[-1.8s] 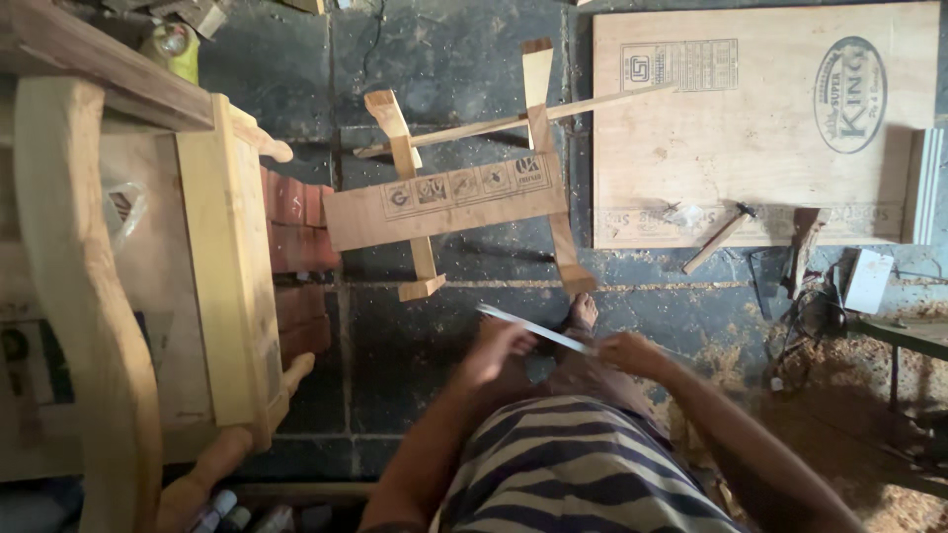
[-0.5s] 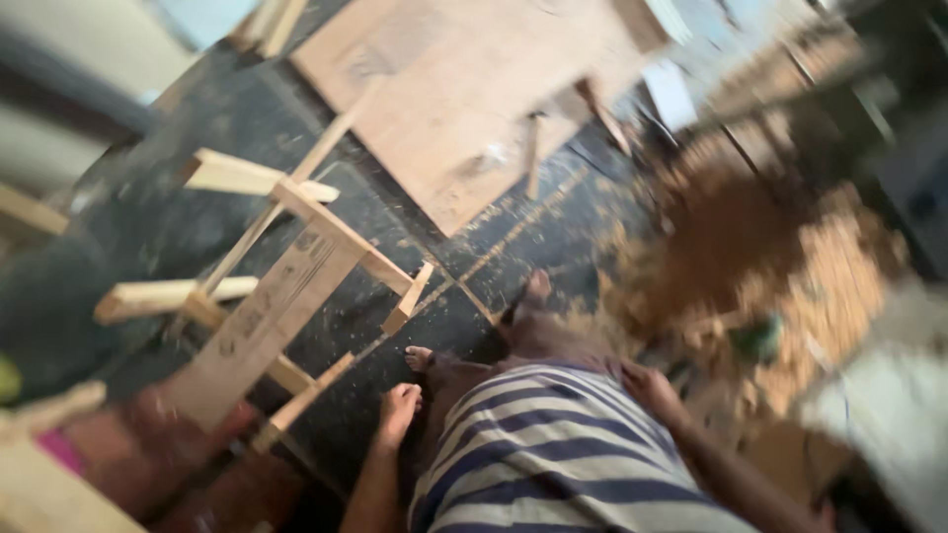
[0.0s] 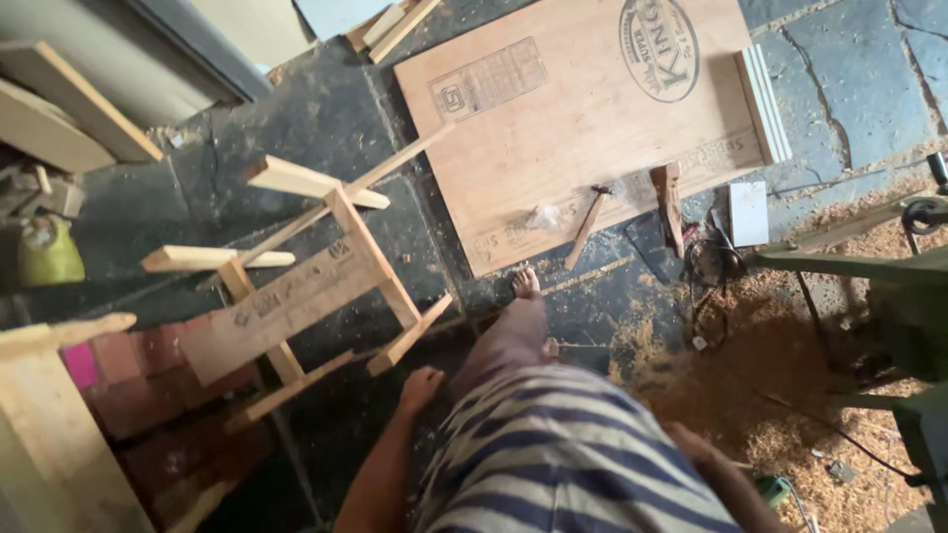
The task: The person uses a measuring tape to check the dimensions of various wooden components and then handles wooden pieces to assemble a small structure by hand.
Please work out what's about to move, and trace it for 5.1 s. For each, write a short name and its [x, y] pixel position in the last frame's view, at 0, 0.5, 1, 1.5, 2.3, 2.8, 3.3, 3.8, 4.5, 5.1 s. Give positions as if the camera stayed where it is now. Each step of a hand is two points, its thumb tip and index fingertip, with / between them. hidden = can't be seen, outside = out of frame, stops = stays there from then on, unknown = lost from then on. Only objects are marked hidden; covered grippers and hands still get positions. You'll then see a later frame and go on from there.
left hand: [447, 367]/[442, 369] [493, 185]/[487, 198] [590, 31]/[578, 50] outside outside outside outside outside outside outside
right hand: [633, 428]/[630, 418] [713, 278]/[703, 279] [836, 72]/[827, 79] outside/[902, 23] outside outside outside outside outside outside

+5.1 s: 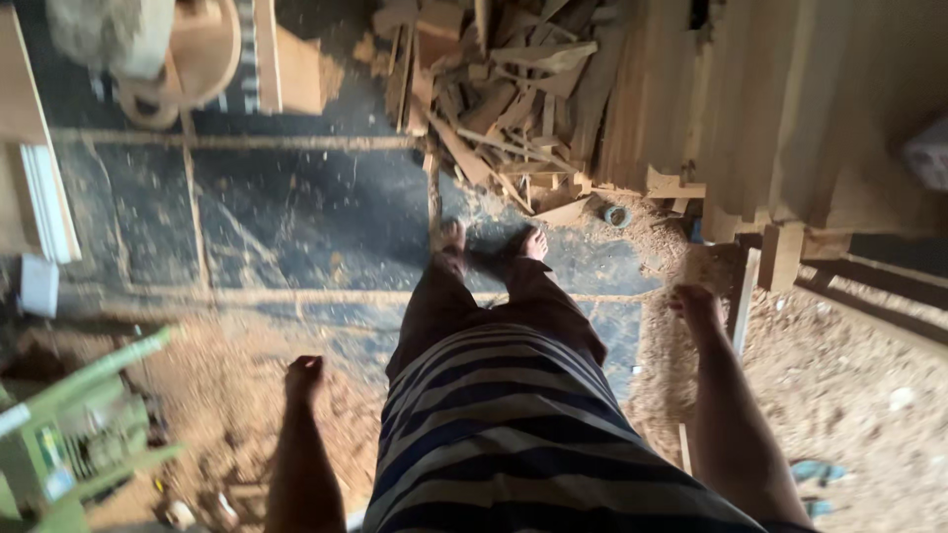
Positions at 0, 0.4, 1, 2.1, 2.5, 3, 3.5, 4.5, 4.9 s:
left hand: [322, 353]/[316, 355] [425, 352]/[425, 350] [333, 352]/[334, 353] [155, 305]/[168, 308] [19, 283]/[36, 283] outside outside outside outside
right hand: [670, 283]/[667, 291] [591, 233]/[594, 233] [531, 204]/[541, 201] [163, 25]/[172, 18] [26, 46]/[41, 50] outside outside outside outside

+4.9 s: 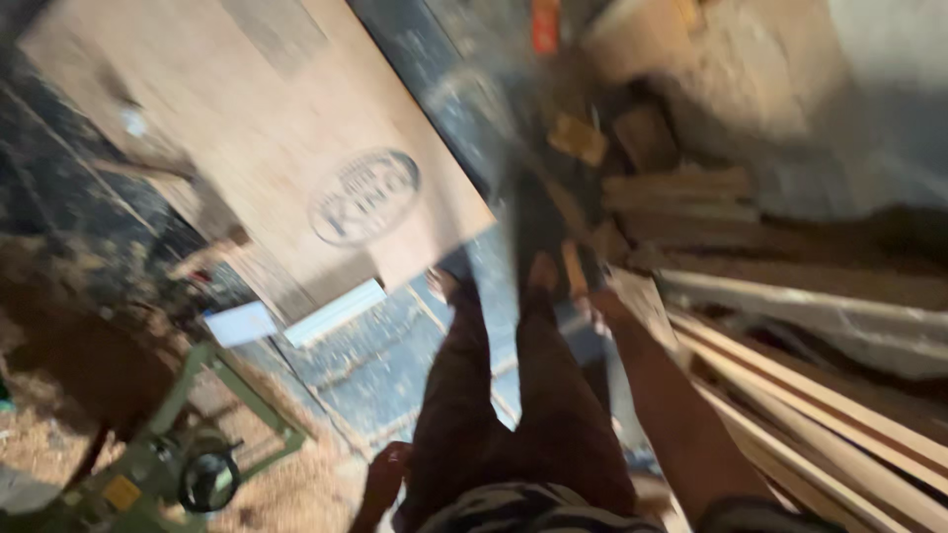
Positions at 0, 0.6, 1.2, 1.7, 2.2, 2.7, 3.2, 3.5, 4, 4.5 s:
flat wooden strip: [578, 278] [160, 291] [44, 337] outside outside outside outside outside outside outside
left hand: [409, 444]/[417, 443] [279, 336]/[283, 332] [136, 366]/[132, 361] [10, 324]/[17, 328] outside outside outside outside outside outside
right hand: [571, 297]/[578, 299] [345, 388]/[331, 365] [172, 99]/[187, 86] [29, 19]/[41, 1] outside outside outside outside outside outside

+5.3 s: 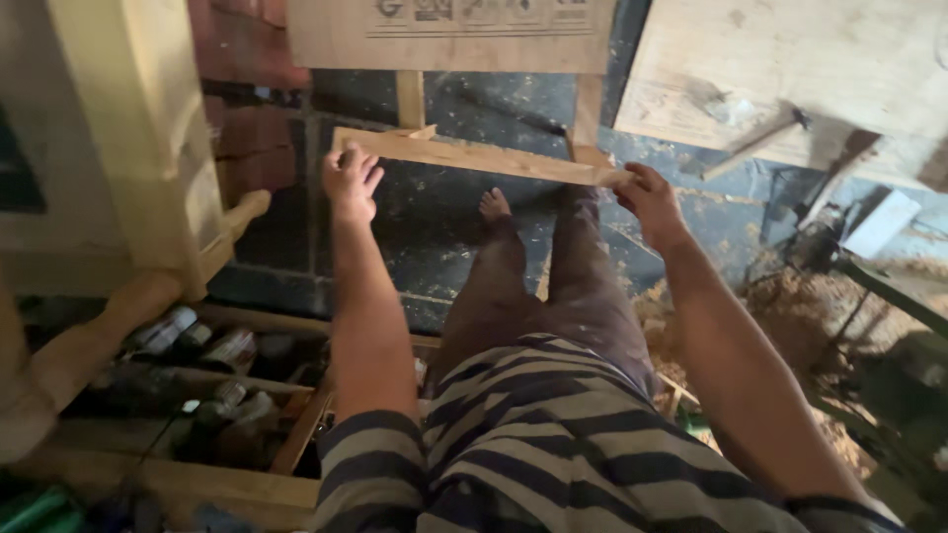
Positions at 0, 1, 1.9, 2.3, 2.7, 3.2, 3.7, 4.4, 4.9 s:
flat wooden strip: [480, 158] [485, 163] [484, 158] [487, 156] [486, 153] [492, 147] [500, 135] [491, 139] [487, 142]
left hand: [352, 144]/[351, 149] [352, 149]/[353, 149] [359, 140]/[357, 141] [365, 137]/[361, 138] [362, 139]/[357, 140] [371, 132]/[367, 137] [375, 130]/[372, 135] [372, 135]/[366, 139] [366, 138]/[360, 141]
right hand: [624, 183]/[626, 166] [622, 188]/[625, 171] [626, 183]/[628, 167] [629, 184]/[631, 165] [631, 175]/[636, 155] [631, 178]/[636, 156] [644, 150]/[648, 129] stops

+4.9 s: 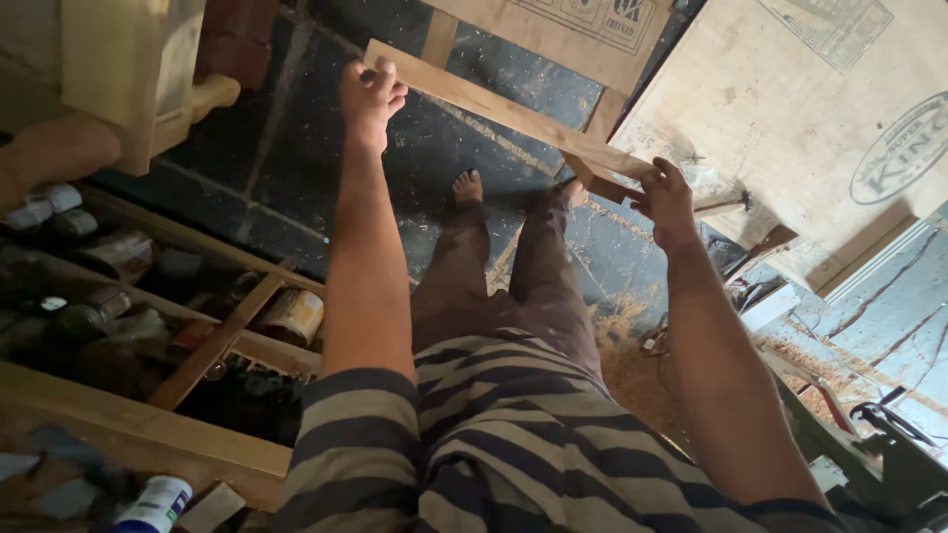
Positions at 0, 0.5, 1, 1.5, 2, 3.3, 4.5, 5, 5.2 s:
flat wooden strip: [512, 116] [517, 118] [505, 127] [506, 127] [507, 130] [501, 153] [503, 146] [511, 128] [511, 129]
left hand: [391, 63]/[378, 63] [393, 65]/[382, 64] [391, 63]/[381, 62] [393, 64]/[382, 61] [392, 66]/[381, 65] [377, 110]/[373, 112] [384, 98]/[378, 98] [392, 55]/[385, 61] [394, 59]/[388, 63]
right hand: [647, 176]/[654, 160] [648, 180]/[655, 163] [634, 203]/[642, 188] stops

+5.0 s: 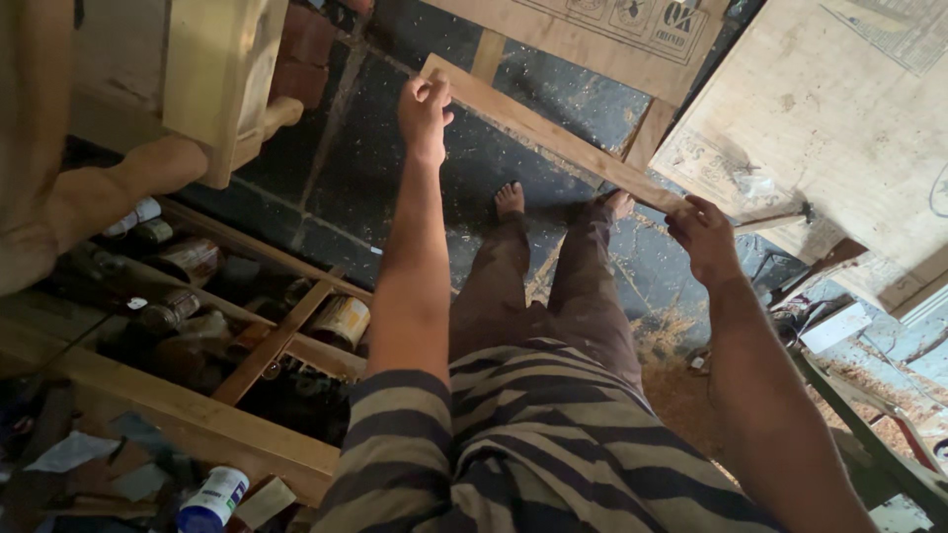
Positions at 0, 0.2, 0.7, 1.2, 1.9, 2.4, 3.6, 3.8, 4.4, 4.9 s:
left hand: [443, 74]/[435, 79] [445, 77]/[438, 81] [440, 79]/[434, 83] [436, 83]/[430, 85] [430, 86]/[425, 89] [429, 82]/[422, 87] [503, 291]/[495, 292] [576, 316]/[566, 314] [584, 370]/[580, 377] [543, 339]/[535, 332]
right hand: [681, 213]/[685, 198] [683, 212]/[687, 198] [680, 214]/[684, 199] [677, 215]/[680, 202] [672, 219]/[676, 203] [669, 218]/[679, 203] [749, 284]/[753, 286] [806, 276]/[809, 281] [794, 293]/[797, 286] [757, 283]/[742, 282]

